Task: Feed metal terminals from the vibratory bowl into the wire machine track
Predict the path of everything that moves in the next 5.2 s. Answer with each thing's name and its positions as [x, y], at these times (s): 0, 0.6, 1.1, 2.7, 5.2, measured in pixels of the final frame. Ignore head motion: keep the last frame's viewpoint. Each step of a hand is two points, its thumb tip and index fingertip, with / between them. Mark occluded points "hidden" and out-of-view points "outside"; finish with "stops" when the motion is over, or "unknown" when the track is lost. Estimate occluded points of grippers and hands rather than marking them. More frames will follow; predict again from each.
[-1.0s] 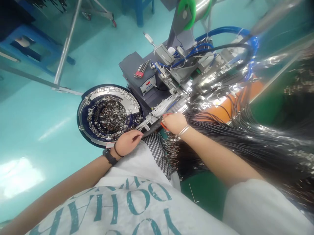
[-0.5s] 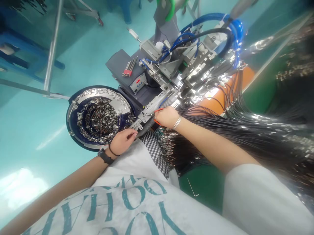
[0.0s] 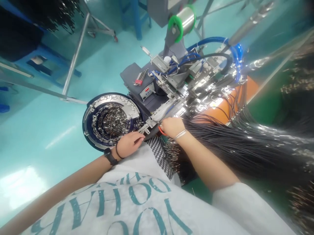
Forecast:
red-handled snips: [161, 129] [162, 127] [165, 130] [220, 203] [220, 203]
left hand: [142, 138]/[145, 138] [138, 142]/[142, 142] [138, 141]/[141, 140] [143, 115]/[149, 109] unknown
right hand: [163, 125]/[166, 126] [160, 127]/[166, 126] [157, 130]/[167, 132] unknown

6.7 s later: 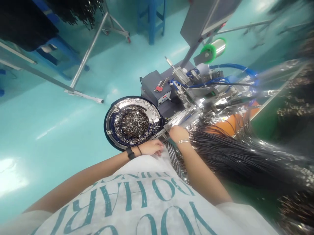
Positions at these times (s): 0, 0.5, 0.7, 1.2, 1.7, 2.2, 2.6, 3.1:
small silver hex key: [168, 131] [168, 131] [167, 131] [167, 131] [169, 130] [169, 128] [181, 129] [200, 147]
left hand: [164, 148]/[163, 148] [160, 145]/[159, 145] [157, 145]/[157, 145] [156, 145]/[157, 146] [156, 144]/[156, 145] [159, 143]/[158, 144] [158, 145]/[157, 145] [198, 163]/[200, 153]
right hand: [172, 128]/[174, 131] [169, 131]/[171, 133] [170, 134]/[172, 137] [171, 129]/[173, 131] [173, 128]/[174, 130] [172, 130]/[173, 131] [182, 132]/[182, 136] [209, 148]/[203, 159]

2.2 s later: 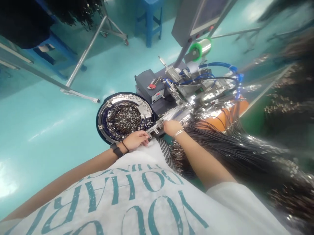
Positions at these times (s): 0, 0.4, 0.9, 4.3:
red-handled snips: [217, 199] [217, 199] [217, 199] [158, 131]
small silver hex key: [161, 123] [172, 124] [183, 134] hidden
left hand: [150, 136]/[149, 138] [149, 138]/[149, 139] [180, 148]/[184, 139] [157, 115]/[165, 117]
right hand: [164, 125]/[165, 126] [172, 126]/[173, 131] [191, 134]/[187, 146] [157, 135]/[160, 142]

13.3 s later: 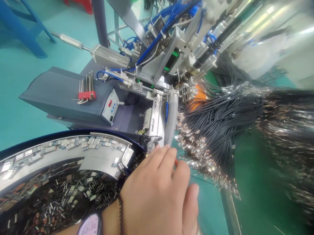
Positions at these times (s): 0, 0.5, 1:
left hand: [195, 186]/[187, 168] [193, 184]/[186, 165] [197, 193]/[198, 167]

